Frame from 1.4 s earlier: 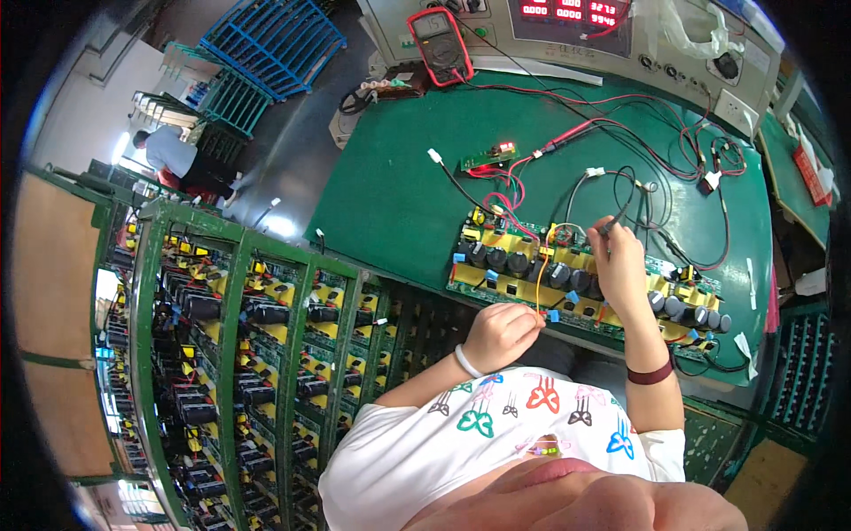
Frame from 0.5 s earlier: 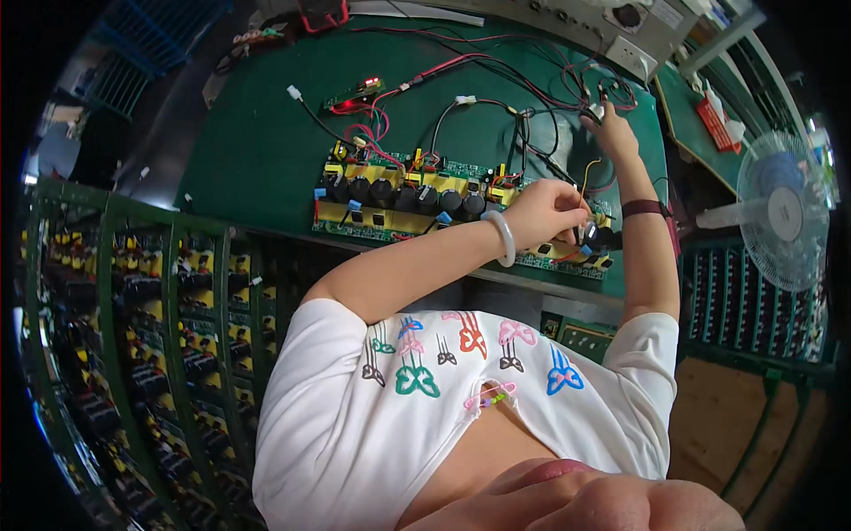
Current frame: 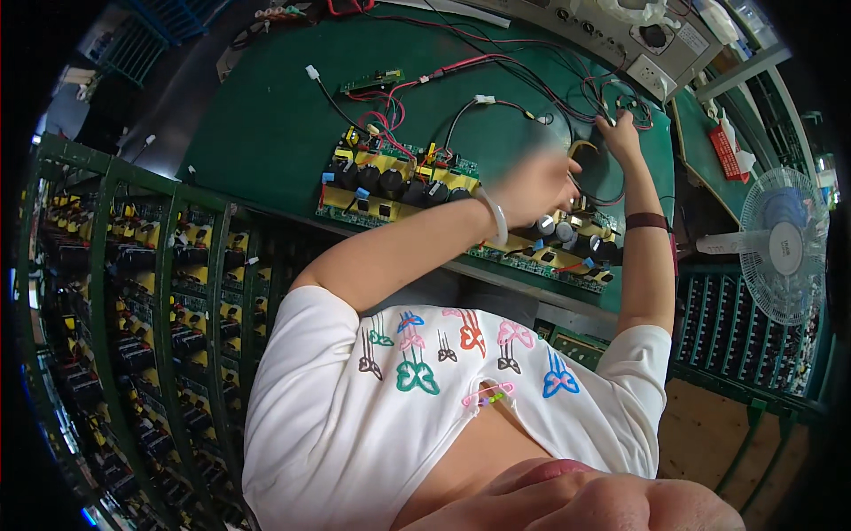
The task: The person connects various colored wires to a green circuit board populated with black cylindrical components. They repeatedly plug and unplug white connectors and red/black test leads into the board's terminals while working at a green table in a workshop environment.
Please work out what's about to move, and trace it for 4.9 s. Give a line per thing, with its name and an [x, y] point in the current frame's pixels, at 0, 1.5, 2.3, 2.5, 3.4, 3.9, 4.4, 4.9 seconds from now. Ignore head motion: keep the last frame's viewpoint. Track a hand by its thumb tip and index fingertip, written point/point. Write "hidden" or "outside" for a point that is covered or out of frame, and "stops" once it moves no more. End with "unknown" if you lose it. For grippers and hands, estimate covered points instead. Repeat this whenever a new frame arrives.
black board cable with white plug: [331, 102] [331, 102] [343, 105] [341, 104] [341, 104] [341, 104] [376, 85] [415, 112]
black board cable with white plug: [455, 121] [461, 115] [430, 125] stops
red wire bundle with white connector: [384, 117] [390, 109] [338, 77] [338, 94] [337, 97] [341, 101] [319, 106] [319, 106]
red and black power lead with white connector: [511, 106] [511, 89] [503, 93] [500, 106] [495, 112] [486, 101] [475, 88] [478, 96]
left hand: [573, 189]/[576, 173] [426, 155]/[434, 148] [310, 71]/[319, 67] [330, 116]/[333, 115] [343, 139]/[342, 139] [352, 138]/[351, 134] [399, 75]/[411, 66] [436, 109]/[444, 87]
right hand: [598, 115]/[618, 108] [493, 96]/[503, 81] [488, 101]/[499, 89] [486, 109]/[496, 96] [484, 114]/[489, 101] [499, 105]/[497, 91] [464, 94]/[463, 78] [470, 102]/[478, 84]

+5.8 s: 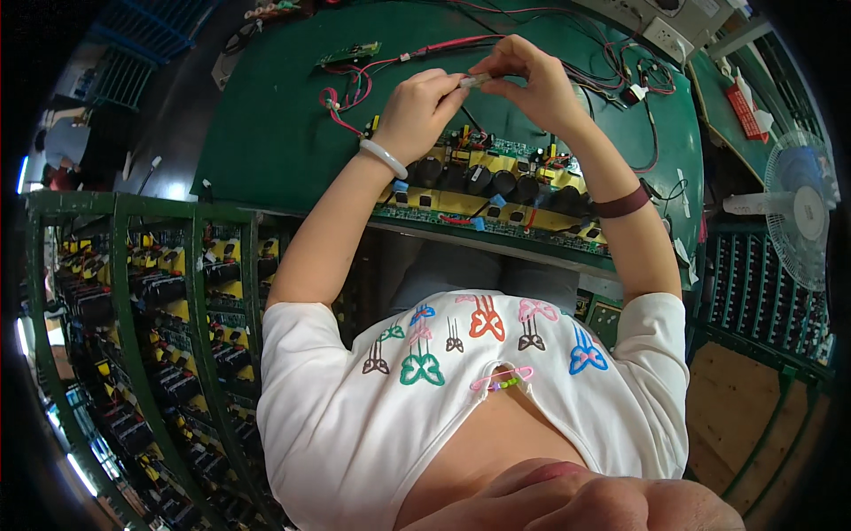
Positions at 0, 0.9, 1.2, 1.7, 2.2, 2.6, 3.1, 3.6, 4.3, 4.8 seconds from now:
yellow and white jumper wire: hidden [545, 113] [545, 113] [547, 120] [459, 116] [364, 176] [362, 164] [366, 164] stops
black test probe: hidden hidden [593, 84] [610, 46] [596, 117] [499, 203] [446, 237] [444, 237] [436, 237] [429, 233]
black board cable with white plug: [455, 90] [438, 102] stops
red and black power lead with white connector: [500, 78] [516, 90] stops
left hand: [465, 91]/[464, 75] [387, 170]/[390, 147] [433, 165]/[445, 148] [534, 103]/[537, 91] [343, 169]/[346, 151] [325, 222]/[328, 215] [370, 222]/[367, 219] [374, 222]/[373, 217] stops
right hand: [486, 83]/[489, 61] [621, 79]/[627, 77] [595, 89]/[608, 83] [610, 57]/[613, 52] [580, 116]/[580, 110] [453, 215]/[463, 205] [425, 233]/[423, 218] stops

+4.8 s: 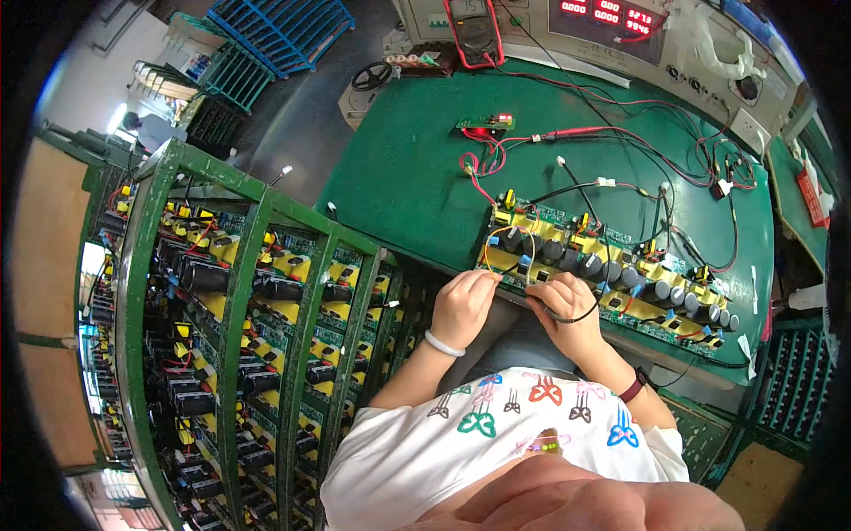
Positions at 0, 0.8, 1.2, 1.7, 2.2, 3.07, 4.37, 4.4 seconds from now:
yellow and white jumper wire: [505, 230] [530, 224] [532, 222] [536, 221] [539, 219] [540, 194] [519, 190] [518, 191]
black test probe: [537, 304] [559, 318] [557, 321] [557, 317] [557, 315] [598, 190] [577, 184] [577, 185]
left hand: [496, 284]/[494, 280] [495, 279]/[497, 272] [495, 280]/[505, 263] [500, 277]/[516, 245] stops
right hand: [533, 303]/[533, 293] [549, 309]/[552, 302] [550, 309]/[551, 302] [548, 308]/[550, 301] [549, 310]/[550, 303] [573, 200]/[580, 202] [551, 194]/[559, 196] [552, 193]/[560, 195]

